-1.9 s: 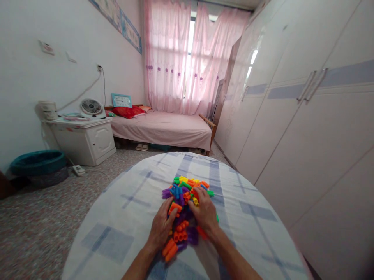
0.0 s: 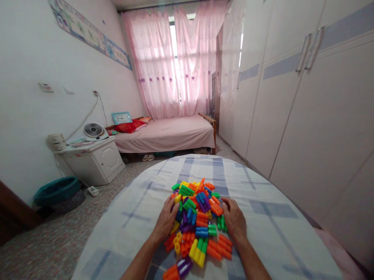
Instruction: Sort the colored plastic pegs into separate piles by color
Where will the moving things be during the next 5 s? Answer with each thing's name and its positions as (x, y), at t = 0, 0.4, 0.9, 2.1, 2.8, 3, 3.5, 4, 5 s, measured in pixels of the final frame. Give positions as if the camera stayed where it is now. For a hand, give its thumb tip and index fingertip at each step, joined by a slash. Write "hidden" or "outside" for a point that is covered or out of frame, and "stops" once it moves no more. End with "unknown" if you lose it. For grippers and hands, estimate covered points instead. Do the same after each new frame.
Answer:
blue peg block: hidden hidden hidden hidden hidden (172, 236) (168, 229) (161, 231) (132, 218)
left hand: (176, 204)/(178, 198) (178, 188)/(179, 188) (194, 217)/(198, 205) (193, 196)/(188, 187) (174, 220)/(174, 208) (167, 218)/(170, 211) (175, 226)/(176, 216) (167, 240)/(173, 220) (144, 222)/(141, 209)

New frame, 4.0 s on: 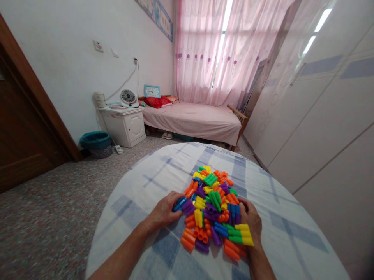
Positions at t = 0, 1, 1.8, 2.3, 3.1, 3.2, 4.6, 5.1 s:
blue peg block: (180, 204) (158, 182) (160, 176) stops
blue peg block: hidden hidden hidden hidden (184, 191) (182, 190) (158, 182) (162, 182)
yellow peg block: hidden hidden hidden hidden (187, 205) (189, 196) (188, 206) (188, 206)
left hand: (180, 212)/(188, 198) (161, 189)/(160, 178) (192, 209)/(196, 204) (193, 209)/(198, 200) (184, 200)/(187, 189) (183, 196)/(185, 190) (162, 183)/(161, 175) (163, 184)/(164, 174)

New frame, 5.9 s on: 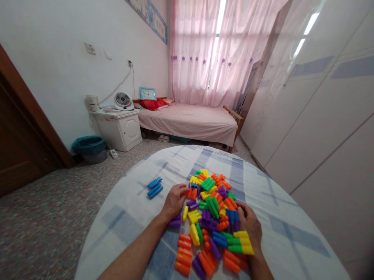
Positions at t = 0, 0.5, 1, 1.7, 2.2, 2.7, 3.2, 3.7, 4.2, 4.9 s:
blue peg block: (194, 186) (194, 186) (194, 186) (194, 186) (194, 186) (195, 188) (194, 188) (190, 180) (166, 180) (171, 197)
left hand: (185, 196)/(190, 190) (186, 196)/(191, 192) (186, 196)/(188, 189) (186, 196)/(187, 190) (189, 198)/(189, 195) (195, 193)/(198, 185) (191, 193)/(192, 185) (191, 186)/(191, 184) (163, 184)/(163, 182) (171, 187)/(168, 177)

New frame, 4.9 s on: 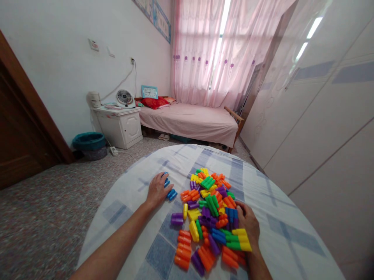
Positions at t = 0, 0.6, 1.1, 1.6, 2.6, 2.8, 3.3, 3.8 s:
blue peg block: (172, 194) (177, 182) (177, 179) stops
left hand: (172, 184)/(169, 174) (174, 186)/(174, 175) (175, 187)/(177, 178) (174, 190)/(179, 184) (174, 191)/(179, 188) stops
right hand: (239, 207)/(235, 203) (239, 207)/(235, 203) (251, 208)/(252, 202) (247, 206)/(246, 202) (255, 206)/(257, 203) (254, 205)/(256, 203) (248, 205)/(251, 202) (246, 205)/(244, 209)

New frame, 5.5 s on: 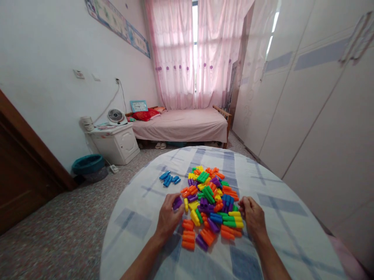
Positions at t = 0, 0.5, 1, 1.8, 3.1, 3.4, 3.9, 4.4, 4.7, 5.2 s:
purple peg block: (177, 203) (173, 192) (170, 182) (157, 204) stops
purple peg block: (192, 198) (193, 196) (176, 182) (151, 200) stops
purple peg block: (192, 183) (192, 183) (192, 183) (192, 183) (189, 177) (164, 188) (163, 197) stops
purple peg block: hidden hidden hidden hidden hidden (196, 183) (196, 183) (196, 183) (197, 182) (183, 180)
left hand: (183, 204)/(183, 195) (194, 201)/(197, 195) (176, 181)/(176, 178) (173, 187)/(167, 174) (189, 179)/(190, 174) (166, 188)/(169, 185) (168, 207)/(170, 201) (194, 186)/(194, 182) (200, 184)/(197, 184) (184, 182)/(186, 179)

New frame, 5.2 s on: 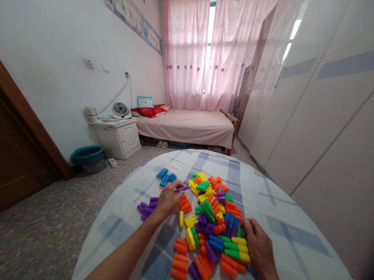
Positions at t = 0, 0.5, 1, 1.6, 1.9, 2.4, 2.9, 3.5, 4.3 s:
purple peg block: (182, 189) (148, 200) stops
joined purple and blue pegs: hidden hidden hidden hidden hidden (196, 184) (185, 189) (191, 193) (189, 199)
left hand: (182, 191)/(184, 188) (153, 198)/(153, 194) (196, 201)/(200, 199) (203, 205)/(206, 193) (206, 208)/(206, 192) (192, 196)/(199, 179) (186, 198)/(182, 179) (188, 195)/(191, 186) (189, 194)/(189, 189)

